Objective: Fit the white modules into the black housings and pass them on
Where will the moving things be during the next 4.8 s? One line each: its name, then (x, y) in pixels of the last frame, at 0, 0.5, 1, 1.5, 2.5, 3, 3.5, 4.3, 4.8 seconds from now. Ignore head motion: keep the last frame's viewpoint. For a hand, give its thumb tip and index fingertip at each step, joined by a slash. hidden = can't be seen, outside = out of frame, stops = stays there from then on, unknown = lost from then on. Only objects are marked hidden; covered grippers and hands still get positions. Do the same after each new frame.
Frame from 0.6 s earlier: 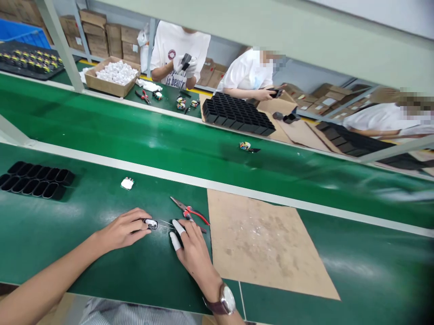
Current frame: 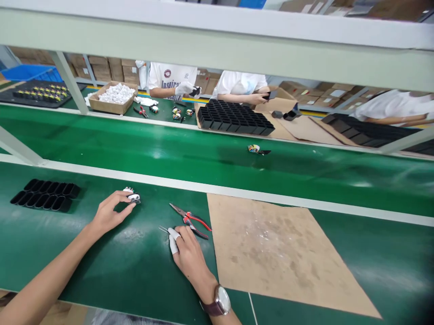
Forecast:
black housing with white module fitted: (134, 199) (125, 158) (234, 179) stops
metal tweezers: (167, 231) (171, 231) (169, 233) (169, 231) (176, 228) (174, 218) (183, 225) stops
left hand: (132, 203)/(129, 202) (123, 158)/(121, 158) (163, 228)/(167, 230) (160, 230)/(160, 232) (152, 220)/(154, 222) (151, 224)/(152, 226) (148, 218)/(147, 221) (150, 217)/(153, 211) (133, 215)/(137, 205)
right hand: (177, 237)/(168, 231) (181, 240)/(173, 232) (179, 241)/(172, 233) (179, 240)/(173, 230) (192, 247)/(178, 232) (184, 233)/(172, 224) (137, 263)/(134, 258) (126, 254)/(123, 253) (123, 256)/(117, 257)

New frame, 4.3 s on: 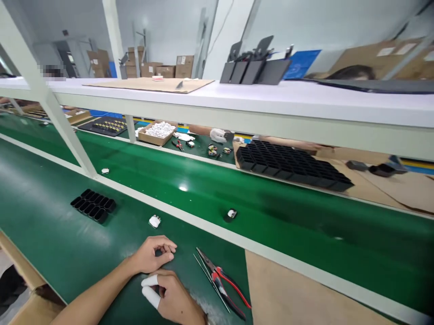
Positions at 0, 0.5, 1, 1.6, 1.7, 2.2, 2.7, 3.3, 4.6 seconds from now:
white module: (105, 171) (105, 171) (113, 177) (162, 222) (166, 253) (162, 271) (169, 281) (176, 270) (172, 268)
left hand: (174, 256)/(177, 251) (158, 247)/(164, 238) (119, 177)/(117, 173) (159, 224)/(172, 214) (167, 259)/(183, 246) (107, 223)/(103, 216) (104, 220)/(100, 221) (168, 257)/(168, 244) (171, 272)/(174, 246)
right hand: (143, 291)/(140, 288) (140, 291)/(134, 290) (165, 289)/(159, 279) (180, 273)/(175, 256) (183, 272)/(181, 253) (167, 271)/(169, 254) (168, 273)/(171, 259) (175, 277)/(174, 258) (177, 277)/(177, 255)

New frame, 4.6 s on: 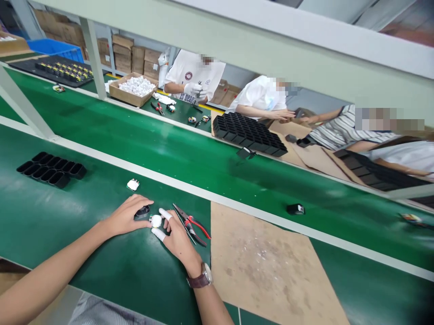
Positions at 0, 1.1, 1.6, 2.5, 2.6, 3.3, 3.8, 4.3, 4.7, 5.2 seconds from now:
metal tweezers: (184, 226) (184, 226) (184, 226) (184, 226) (184, 226) (184, 226) (184, 226) (168, 226) (160, 223) (159, 223)
white module: (156, 221) (157, 221) (158, 220) (151, 217) (151, 217) (149, 217) (146, 213) (151, 218) stops
left hand: (151, 225)/(155, 204) (146, 227)/(147, 207) (145, 224)/(151, 195) (145, 225)/(152, 198) (145, 225)/(152, 198) (144, 225)/(151, 203) (144, 219)/(149, 203) (145, 223)/(147, 225) (145, 226)/(150, 209) (145, 226)/(151, 207)
right hand: (157, 228)/(157, 211) (161, 227)/(160, 213) (165, 230)/(166, 211) (160, 227)/(158, 205) (161, 228)/(158, 205) (151, 229)/(148, 215) (173, 230)/(169, 217) (180, 239)/(169, 227) (169, 231)/(161, 231) (171, 233)/(162, 234)

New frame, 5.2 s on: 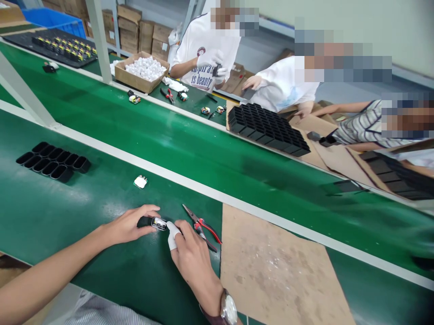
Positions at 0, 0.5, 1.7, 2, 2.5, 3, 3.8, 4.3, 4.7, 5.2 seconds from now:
metal tweezers: (167, 224) (168, 224) (168, 220) (170, 222) (177, 228) (177, 224) (182, 220) (186, 222) stops
white module: (159, 223) (160, 223) (160, 221) (162, 222) (166, 225) (160, 210) (163, 142) (174, 152) stops
black housing: (151, 223) (151, 222) (152, 220) (153, 221) (162, 226) (160, 213) (162, 144) (173, 155) stops
cluster of black housings: (52, 162) (52, 162) (52, 162) (52, 162) (52, 162) (52, 162) (52, 162) (52, 162) (43, 161) (50, 165)
left hand: (153, 228)/(159, 208) (153, 228)/(160, 208) (154, 228)/(159, 211) (154, 228)/(159, 211) (154, 232)/(164, 222) (149, 212)/(151, 209) (155, 147)/(155, 143) (86, 159)/(78, 153) (82, 162)/(76, 160) (1, 139)/(29, 143)
right hand: (182, 238)/(172, 240) (185, 240)/(175, 242) (170, 234)/(163, 220) (169, 233)/(166, 220) (186, 240)/(179, 229) (188, 237)/(179, 229) (191, 235)/(184, 231) (191, 248)/(175, 242) (184, 245)/(171, 240) (116, 212)/(111, 195)

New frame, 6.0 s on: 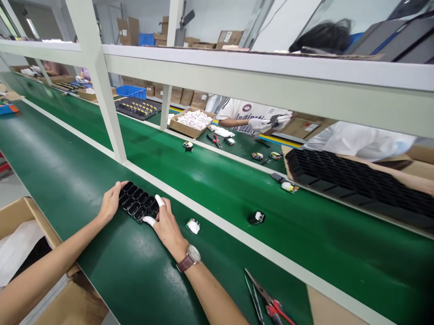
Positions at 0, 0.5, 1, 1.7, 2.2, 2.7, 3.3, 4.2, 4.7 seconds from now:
white module: (193, 227) (193, 227) (206, 261) (221, 280) (221, 280) (221, 280) (221, 280) (228, 285) (228, 284)
black housing: (143, 197) (143, 197) (170, 217) (189, 254) (193, 249) (200, 263) (203, 268) (203, 270) (204, 272)
cluster of black housings: (138, 202) (146, 213) (146, 213) (140, 205) stops
left hand: (119, 182)/(128, 183) (134, 193)/(134, 185) (177, 234)/(173, 235) (156, 233)/(163, 216) (205, 271)/(212, 249) (215, 280)/(222, 264) (213, 285)/(222, 260) (214, 285)/(224, 263) (217, 286)/(226, 260)
right hand: (149, 215)/(155, 193) (172, 229)/(176, 208) (219, 278)/(206, 260) (246, 320)/(242, 294) outside/(277, 324) outside/(272, 304) (254, 315)/(254, 290) (228, 296)/(232, 273) (229, 298)/(230, 271)

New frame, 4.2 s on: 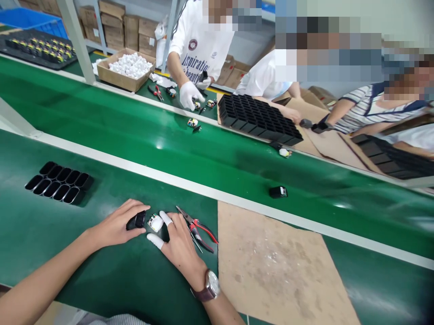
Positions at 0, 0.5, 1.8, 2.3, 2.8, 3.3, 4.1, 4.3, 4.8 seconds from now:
metal tweezers: (195, 240) (195, 240) (195, 240) (195, 240) (195, 240) (195, 240) (195, 240) (195, 240) (175, 242)
white module: (156, 223) (155, 222) (171, 238) (162, 238) (158, 237) (156, 232) (153, 230) stops
black housing: (138, 220) (140, 221) (146, 221) (150, 230) (151, 232) (149, 230) (145, 230) stops
left hand: (143, 228)/(151, 208) (146, 228)/(153, 205) (150, 236)/(156, 214) (156, 241)/(157, 224) (154, 238)/(157, 224) (154, 237)/(158, 224) (152, 238)/(159, 230) (150, 236)/(158, 230) (147, 235)/(157, 228)
right hand: (154, 231)/(158, 213) (155, 233)/(155, 213) (178, 247)/(181, 231) (169, 248)/(171, 228) (165, 246)/(165, 225) (163, 246)/(160, 230) (161, 241)/(151, 230) (166, 243)/(159, 227) (187, 251)/(176, 231)

